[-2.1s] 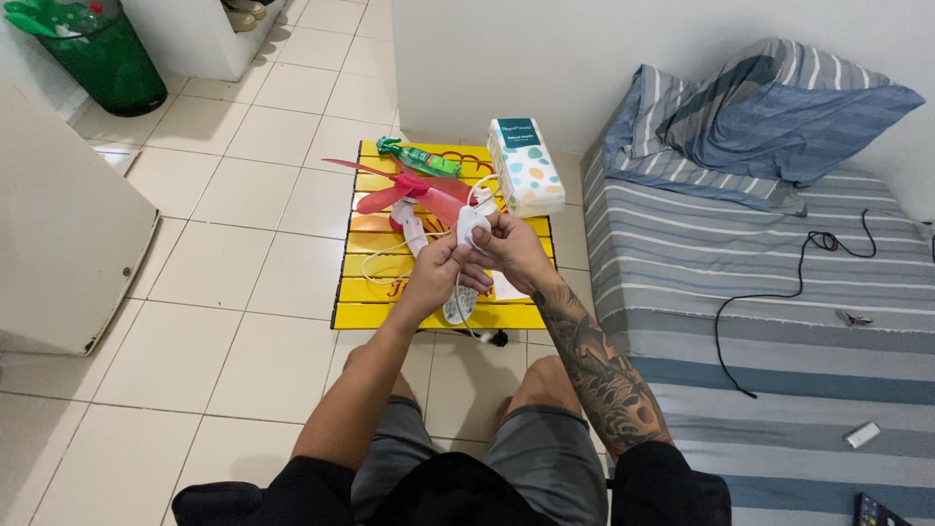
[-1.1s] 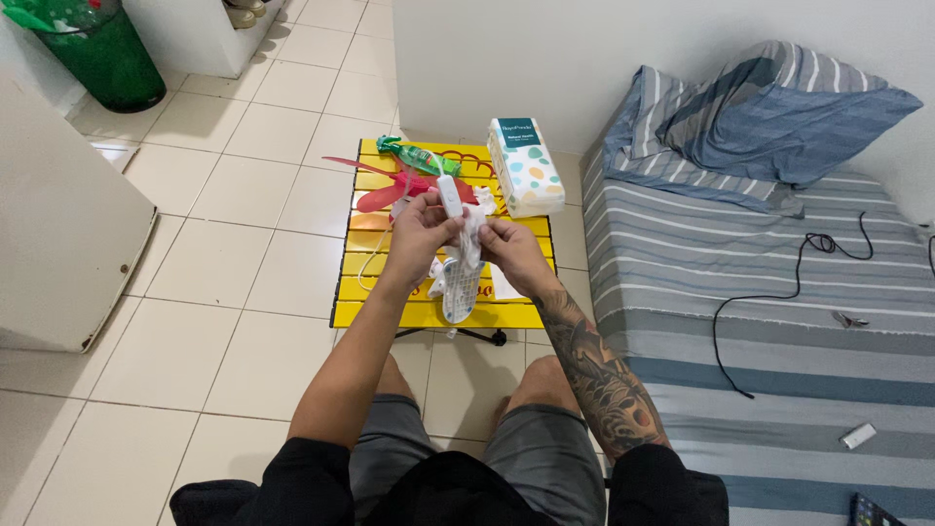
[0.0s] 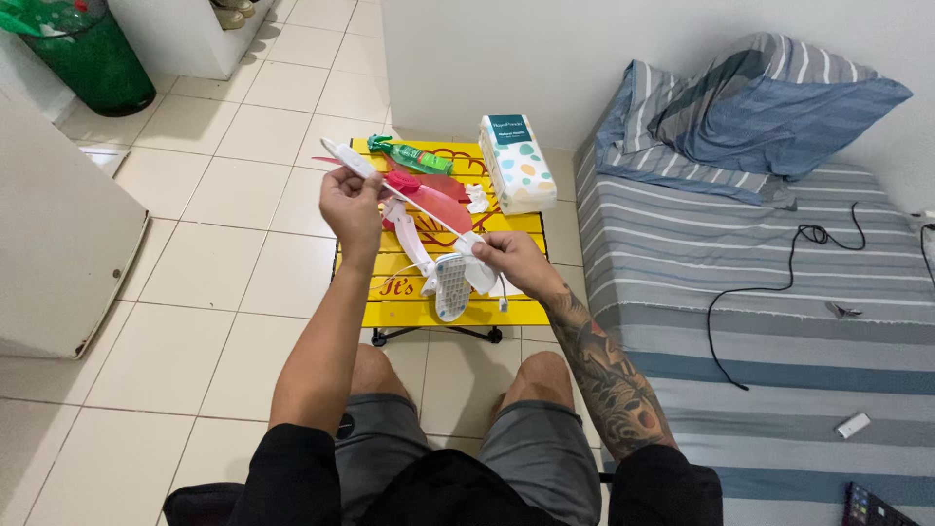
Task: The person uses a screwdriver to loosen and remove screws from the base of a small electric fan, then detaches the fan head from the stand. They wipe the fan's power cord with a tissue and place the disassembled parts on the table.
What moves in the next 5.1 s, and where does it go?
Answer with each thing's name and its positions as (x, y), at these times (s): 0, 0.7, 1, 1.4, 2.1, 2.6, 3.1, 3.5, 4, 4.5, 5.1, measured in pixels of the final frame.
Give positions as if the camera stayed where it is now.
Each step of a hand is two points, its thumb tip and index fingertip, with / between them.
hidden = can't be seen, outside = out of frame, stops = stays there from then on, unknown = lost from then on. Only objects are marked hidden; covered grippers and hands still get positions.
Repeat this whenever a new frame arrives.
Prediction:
white power cord with inline switch: (355, 162) (290, 159) (286, 160) (351, 161) (431, 183) (465, 217) (471, 232) (460, 227) (460, 238) (464, 244) (464, 252)
crumpled white tissue: (475, 260) (498, 263) (502, 265) (507, 266) (499, 266) (499, 238) (472, 235) (486, 233) (479, 257) (489, 232) (472, 246)
left hand: (374, 172)/(360, 170) (309, 165)/(293, 165) (310, 165)/(291, 164) (370, 174)/(356, 162) (441, 209)/(434, 178) (460, 223)/(466, 213) (461, 234)/(473, 225) (445, 230)/(465, 212) (444, 235)/(460, 220) (449, 237)/(464, 226) (461, 238)/(466, 234)
right hand: (476, 249)/(475, 261) (504, 262)/(502, 272) (516, 253)/(507, 258) (520, 247)/(503, 252) (501, 267)/(495, 265) (509, 236)/(512, 226) (483, 254)/(477, 239) (496, 241)/(494, 227) (492, 259)/(482, 249) (500, 249)/(497, 232) (480, 265)/(482, 253)

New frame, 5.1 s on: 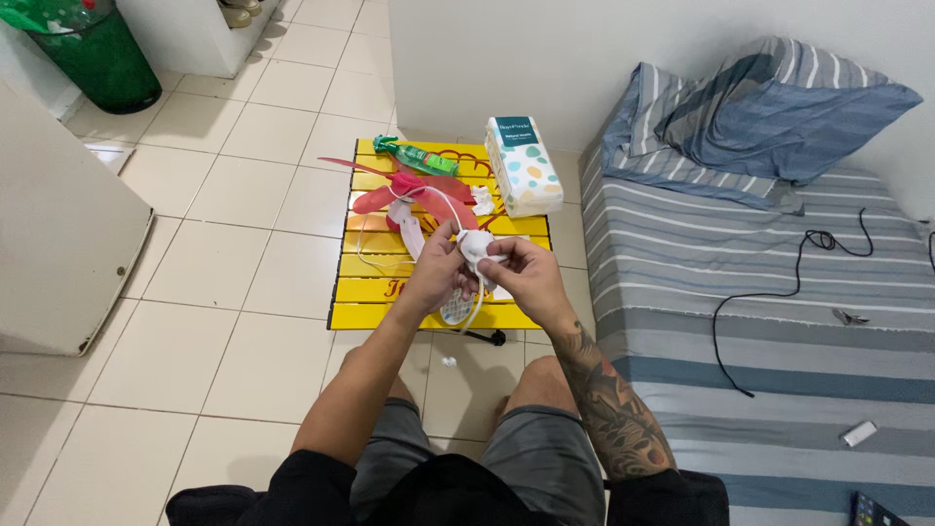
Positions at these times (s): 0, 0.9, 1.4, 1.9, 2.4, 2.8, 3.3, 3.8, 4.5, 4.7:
white power cord with inline switch: (470, 253) (470, 268) (472, 270) (478, 269) (474, 271) (476, 272) (475, 270) (474, 274) (483, 326) (481, 329)
crumpled white tissue: (478, 247) (486, 236) (490, 241) (480, 253) (479, 252) (480, 245) (482, 242) (506, 253) (522, 250) (515, 241)
left hand: (468, 239)/(472, 234) (458, 239)/(478, 255) (466, 241)/(461, 261) (458, 241)/(470, 250) (468, 254)/(478, 248) (478, 260)/(490, 264) (467, 255)/(486, 255) (471, 261)/(478, 247) (491, 343)/(484, 348) (493, 333)/(486, 339)
right hand: (486, 266)/(488, 254) (494, 244)/(498, 238) (498, 248)/(500, 245) (489, 260)/(488, 256) (483, 262)/(488, 256) (487, 257)/(486, 254) (489, 254)/(485, 253) (508, 259)/(507, 258) (521, 258)/(520, 246) (513, 248)/(513, 240)

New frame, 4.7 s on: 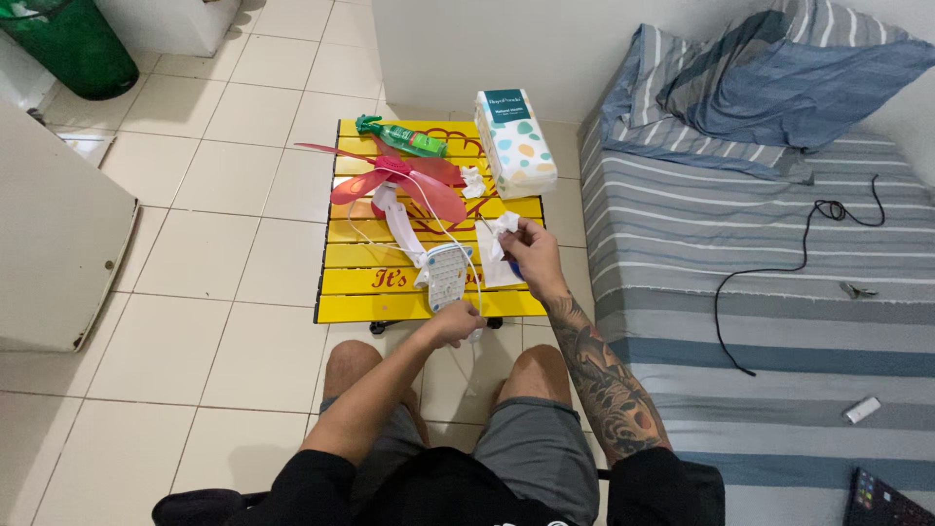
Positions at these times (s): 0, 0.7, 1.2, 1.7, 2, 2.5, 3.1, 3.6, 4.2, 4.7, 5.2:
white power cord with inline switch: (476, 316) (463, 267) stops
crumpled white tissue: (504, 228) (424, 159) (375, 115) (375, 120) (371, 117) (369, 113) (424, 139) (448, 170) (457, 158) (472, 166) (465, 181)
green spray bottle: (405, 139) (405, 139) (416, 140) (407, 137) (415, 128) (430, 98) (439, 156) (475, 195) (497, 222) (504, 240) (514, 235)
left hand: (485, 322)/(479, 328) (425, 155)/(427, 152) (375, 115)/(373, 115) (374, 117)/(375, 119) (368, 110)/(369, 113) (368, 112)/(369, 111) (423, 143)/(423, 142) (441, 165)/(445, 159) (457, 163)/(459, 162) (471, 171)/(471, 165) (465, 187)/(464, 183)
right hand: (502, 236)/(502, 227) (430, 162)/(430, 157) (435, 151)/(437, 138) (423, 161)/(427, 134) (424, 151)/(442, 127) (443, 130)/(438, 116) (436, 169)/(440, 143) (461, 173)/(475, 141) (476, 198)/(474, 183) (477, 212)/(481, 206) (499, 204)/(509, 200)

